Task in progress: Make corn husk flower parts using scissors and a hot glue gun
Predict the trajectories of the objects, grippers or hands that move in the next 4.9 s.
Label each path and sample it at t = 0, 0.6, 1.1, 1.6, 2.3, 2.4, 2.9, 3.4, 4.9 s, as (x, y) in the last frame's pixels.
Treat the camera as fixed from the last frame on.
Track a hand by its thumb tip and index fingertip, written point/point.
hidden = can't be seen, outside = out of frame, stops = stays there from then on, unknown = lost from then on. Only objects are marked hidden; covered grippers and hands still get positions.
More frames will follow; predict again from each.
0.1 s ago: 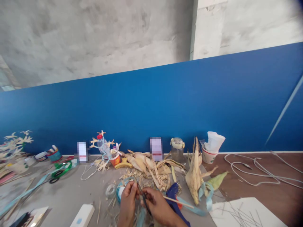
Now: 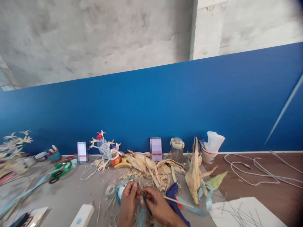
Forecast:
black scissors: (144, 197) (144, 197) (145, 197) (150, 196) (153, 198) (154, 198) (154, 201) (154, 201) (154, 193)
left hand: (137, 182)/(138, 190) (137, 183)/(138, 191) (137, 182)/(138, 190) (134, 181)/(134, 187) (137, 184)/(135, 191) (137, 184)/(135, 192) (139, 186)/(136, 193) (135, 183)/(134, 188) (134, 181)/(133, 184)
right hand: (143, 203)/(137, 197) (142, 203)/(137, 196) (144, 202)/(139, 196) (145, 198)/(144, 194) (150, 203)/(147, 200) (151, 204)/(148, 202) (154, 208)/(149, 205) (153, 206)/(149, 204) (149, 194)/(150, 196)

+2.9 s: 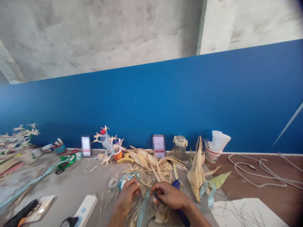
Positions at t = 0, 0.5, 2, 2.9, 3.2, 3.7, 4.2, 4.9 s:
black scissors: (156, 195) (156, 196) (155, 188) (155, 192) (151, 193) (147, 191) stops
left hand: (141, 181)/(138, 188) (137, 178)/(136, 182) (136, 176)/(135, 178) (138, 177)/(136, 178) (139, 177)/(137, 178) (143, 180)/(142, 182) stops
right hand: (155, 202)/(151, 199) (154, 200)/(151, 198) (151, 189)/(151, 191) (148, 193)/(148, 194) (145, 194)/(144, 192) (145, 192)/(142, 185) (145, 195)/(141, 186) (144, 197)/(140, 188)

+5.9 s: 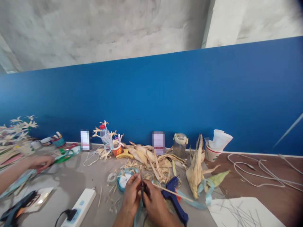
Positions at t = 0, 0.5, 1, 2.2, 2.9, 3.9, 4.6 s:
black scissors: (143, 189) (148, 184) (147, 193) (149, 194) stops
small corn husk strip: (142, 178) (140, 176) (139, 176) (152, 165) (148, 170) (145, 173) (146, 182)
small corn husk flower: hidden hidden hidden (121, 176) (125, 171) (137, 177) (142, 184)
left hand: (142, 176)/(140, 177) (139, 174)/(138, 176) (138, 173)/(139, 177) (121, 179)/(122, 177) (129, 171)/(128, 175) (142, 180)/(143, 183) (143, 183)/(144, 189)
right hand: (145, 193)/(139, 181) (148, 184)/(146, 176) (152, 190)/(152, 185) (151, 169)/(151, 172) (148, 172)/(148, 176) (146, 173)/(148, 175) (148, 182)/(149, 185)

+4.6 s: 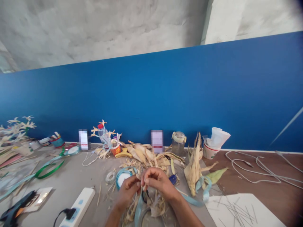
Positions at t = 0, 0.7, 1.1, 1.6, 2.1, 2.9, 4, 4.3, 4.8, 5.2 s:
small corn husk strip: (143, 180) (148, 164) (144, 174) (142, 178) (141, 181) (145, 174) (143, 177) (143, 179) (141, 179) hidden
small corn husk flower: (140, 183) (139, 183) (140, 185) (140, 186) (140, 186) (138, 177) (133, 174) (136, 177) (132, 174) (129, 172)
thin wooden stick: (175, 188) (175, 188) (175, 188) (175, 188) (175, 188) (175, 188) (175, 188) (175, 188) (175, 188) (167, 185)
left hand: (141, 182)/(142, 187) (140, 182)/(142, 186) (140, 181)/(142, 181) (141, 183)/(141, 188) (141, 185)/(140, 192) (139, 179)/(142, 184) (138, 176)/(140, 181) (145, 181)/(142, 185) (139, 175)/(137, 177) (135, 171)/(133, 175)
right hand: (145, 181)/(146, 184) (148, 167)/(150, 172) (144, 174)/(146, 177) (143, 177)/(144, 180) (142, 181)/(143, 184) (145, 174)/(148, 177) (145, 177)/(149, 180) (144, 178)/(147, 182) (143, 183)/(143, 186) (155, 179)/(154, 177)

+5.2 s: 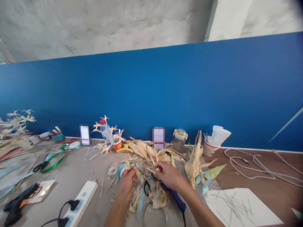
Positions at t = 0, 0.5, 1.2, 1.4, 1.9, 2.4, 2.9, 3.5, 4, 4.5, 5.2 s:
blue hot glue gun: (170, 188) (171, 185) (172, 176) (163, 176) (151, 187) stops
thin wooden stick: (169, 180) (162, 176) (174, 149) (162, 153) (157, 162) (154, 164) (152, 164) (144, 166) stops
light blue ribbon strip: (205, 189) (205, 189) (195, 177) (194, 177) (190, 187) stops
right hand: (156, 173)/(155, 172) (175, 196)/(172, 174) (171, 176)/(168, 163) (161, 181)/(157, 165) (149, 202)/(148, 176) (149, 201)/(148, 181) (150, 198)/(148, 181) (151, 196)/(148, 179) stops

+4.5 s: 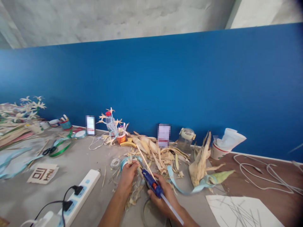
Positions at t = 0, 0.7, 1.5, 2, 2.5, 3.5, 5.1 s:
blue hot glue gun: (152, 183) (152, 183) (153, 184) (152, 184) (152, 184) (157, 177) (168, 179)
small corn husk flower: (134, 161) (133, 162) (134, 163) (133, 162) (134, 162) (133, 162) (142, 166)
thin wooden stick: (146, 161) (145, 162) (146, 162) (145, 162) (146, 162) (159, 156) (178, 166)
left hand: (140, 162)/(136, 167) (140, 161)/(136, 167) (140, 162)/(136, 167) (139, 162)/(136, 167) (140, 163)/(136, 168) (138, 162)/(135, 167) (148, 168)/(146, 170)
right hand: (152, 191)/(151, 176) (151, 191)/(150, 175) (152, 191)/(151, 176) (152, 192)/(150, 177) (152, 191)/(151, 177) (157, 183)/(164, 160) (152, 169)/(151, 173)

